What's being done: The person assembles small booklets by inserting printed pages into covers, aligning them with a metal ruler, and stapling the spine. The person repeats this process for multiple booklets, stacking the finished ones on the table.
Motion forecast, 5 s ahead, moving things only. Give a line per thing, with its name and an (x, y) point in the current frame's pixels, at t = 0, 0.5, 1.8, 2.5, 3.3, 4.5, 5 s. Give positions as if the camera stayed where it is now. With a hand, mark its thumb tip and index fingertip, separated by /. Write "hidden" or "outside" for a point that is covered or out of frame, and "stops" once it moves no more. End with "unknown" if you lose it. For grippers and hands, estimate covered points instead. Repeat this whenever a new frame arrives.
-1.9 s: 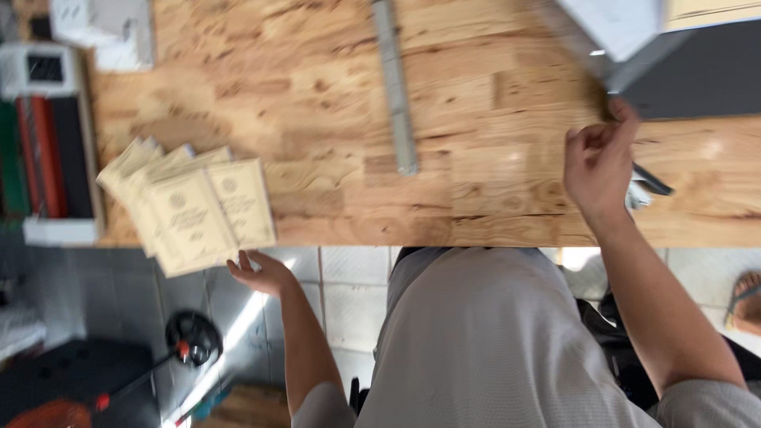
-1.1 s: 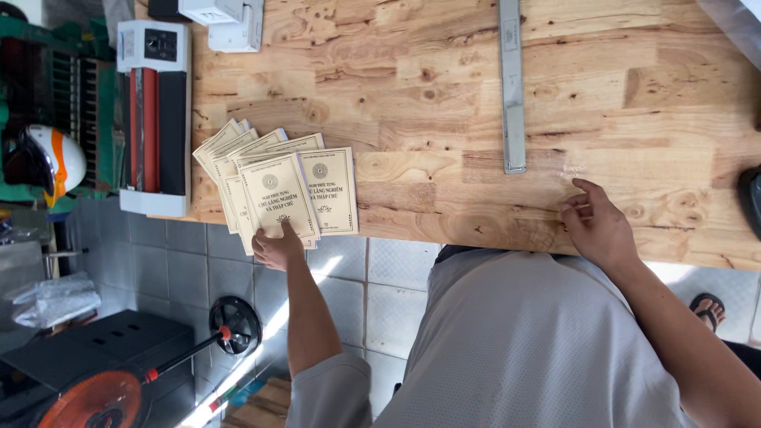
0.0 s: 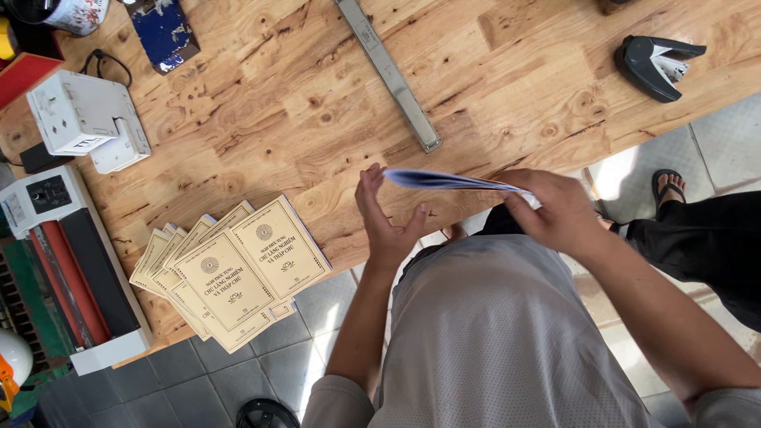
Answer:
cream booklet: (454, 182) (489, 193) (433, 172) (433, 181) (486, 156) (435, 166) (413, 148)
left hand: (427, 205)/(376, 170) (437, 206)/(423, 190) (367, 220)/(376, 202) (470, 233)/(454, 223) (456, 213)/(455, 208) (409, 185)/(411, 183) (395, 164)/(396, 167)
right hand: (501, 197)/(501, 180) (541, 208)/(527, 187) (475, 214)/(477, 193) (509, 187)/(485, 180) (552, 188)/(544, 177) (470, 157)/(480, 152) (453, 137)/(475, 130)

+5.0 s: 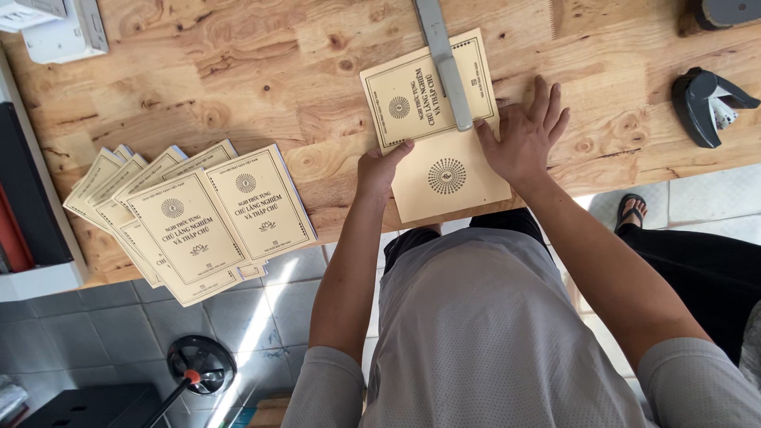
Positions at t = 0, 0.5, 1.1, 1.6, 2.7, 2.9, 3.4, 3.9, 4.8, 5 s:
cream booklet: (438, 128) (432, 130) (429, 133) (428, 126) (491, 115) (488, 107) (484, 107) (484, 103) (484, 110) (482, 130)
long gray metal stapler: (442, 57) (433, 64) (432, 67) (431, 56) (437, 57) (435, 48) (437, 57) (437, 53) (446, 28) (446, 28)
left hand: (412, 141)/(410, 144) (417, 138)/(415, 139) (417, 140)/(419, 142) (418, 140)/(420, 145) (446, 135)/(447, 140) (445, 132)/(446, 136) (445, 130)/(447, 134) (445, 129)/(449, 135) (443, 137)/(450, 142) (447, 153)/(451, 148)
right hand: (481, 126)/(504, 124) (426, 66)/(449, 27) (423, 66)/(456, 20) (432, 66)/(461, 15) (433, 61)/(452, 19) (429, 58)/(452, 15) (422, 51)/(453, 6) (428, 56)/(458, 10) (545, 92)/(572, 61) (548, 122)/(560, 113)

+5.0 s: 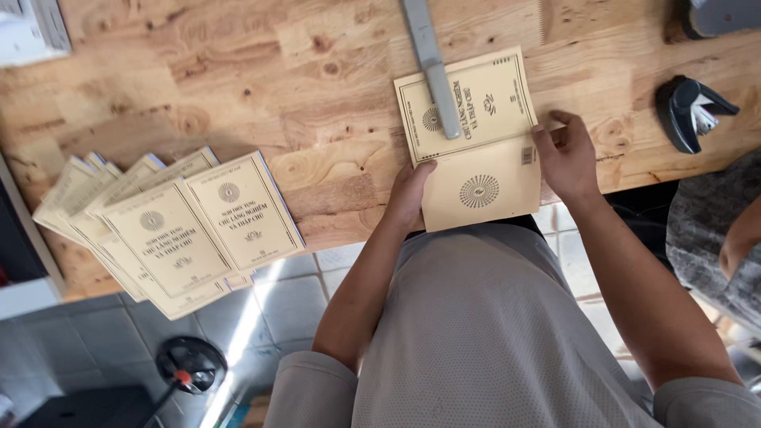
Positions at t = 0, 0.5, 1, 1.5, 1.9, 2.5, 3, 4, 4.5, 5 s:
cream booklet: (471, 138) (548, 145) outside outside outside outside outside hidden hidden hidden
cream booklet: (244, 212) (244, 212) (244, 212) (244, 212) (244, 212) (244, 212) (244, 212) (251, 212) (295, 190) (383, 187)
left hand: (436, 160)/(440, 154) (469, 179)/(479, 176) (422, 181)/(429, 177) (425, 179)/(429, 180) (426, 182)/(427, 182) (386, 195)/(387, 196) (365, 232)/(364, 228) (243, 249)/(212, 250) (300, 216)/(281, 214) (369, 207)/(307, 183)
right hand: (537, 130)/(548, 120) (610, 141)/(613, 149) outside outside outside outside (652, 12)/outside (371, 230)/(359, 212) (377, 214)/(371, 193) (442, 213)/(432, 197)

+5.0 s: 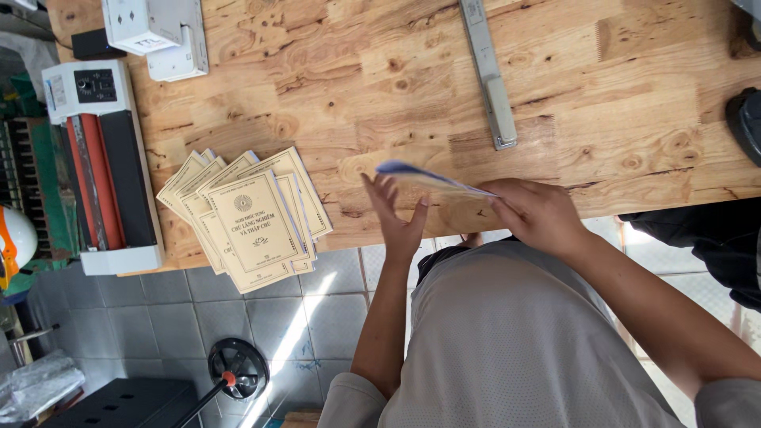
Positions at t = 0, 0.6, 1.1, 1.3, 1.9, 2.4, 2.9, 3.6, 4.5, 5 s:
cream booklet: (438, 181) (486, 201) (500, 172) (493, 181) (489, 191) (490, 184) (491, 179) (496, 167) (543, 178) (554, 201)
left hand: (424, 200)/(371, 174) (450, 216)/(442, 195) (450, 200)/(450, 183) (451, 197)/(443, 181) (439, 205)/(438, 190) (440, 205)/(440, 191) (443, 201)/(441, 189) (446, 215)/(443, 200) (483, 206)/(482, 196) (505, 207)/(503, 198)
right hand: (492, 201)/(484, 185) (529, 215)/(519, 190) (549, 218)/(575, 175) (555, 219)/(553, 195) (544, 208)/(538, 184) (544, 200)/(537, 182) (545, 192)/(538, 182) (576, 195)/(589, 160) (582, 221)/(582, 199) (590, 223)/(585, 216)

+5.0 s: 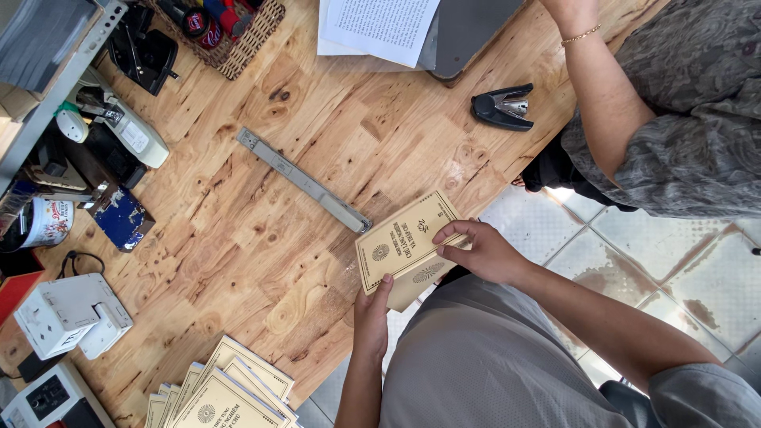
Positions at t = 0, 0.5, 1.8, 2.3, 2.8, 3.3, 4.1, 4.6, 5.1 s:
cream booklet: (413, 250) (412, 256) (377, 263) (371, 264) (378, 265) (376, 255) (358, 240) stops
long gray metal stapler: (303, 181) (303, 181) (303, 181) (303, 181) (303, 181) (303, 181) (303, 181) (308, 201) (321, 194)
left hand: (385, 277)/(388, 267) (386, 280)/(391, 276) (362, 294)/(369, 287) (362, 298)/(371, 291) (369, 293)/(374, 287) (364, 276)/(371, 275) (345, 256)/(350, 256) stops
right hand: (439, 252)/(435, 247) (437, 255)/(434, 254) (397, 259)/(398, 256) (401, 259)/(397, 256) (399, 259)/(392, 251) (393, 242)/(393, 235) (374, 223)/(377, 195) (317, 204)/(309, 182) (321, 209)/(320, 166)

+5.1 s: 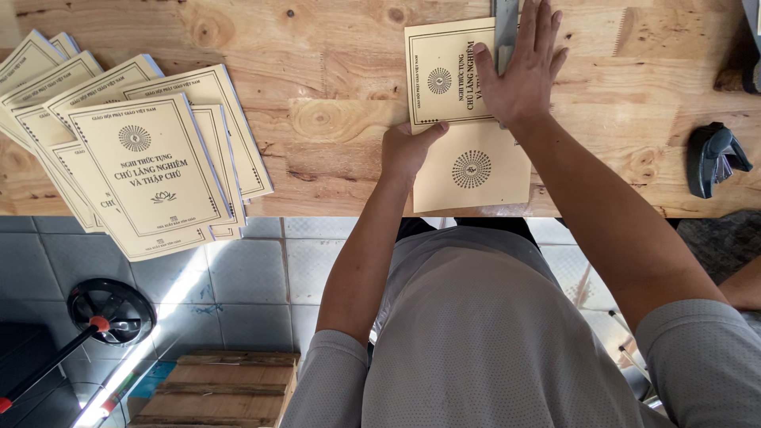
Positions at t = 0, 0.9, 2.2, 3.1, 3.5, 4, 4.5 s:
cream booklet: (467, 119) (468, 118) (501, 116) (529, 114) stops
left hand: (446, 125)/(442, 129) (446, 124)/(443, 127) (458, 122)/(453, 130) (483, 117)/(476, 126) stops
right hand: (475, 49)/outside (477, 46)/(525, 4) (509, 29)/outside (490, 30)/outside stops

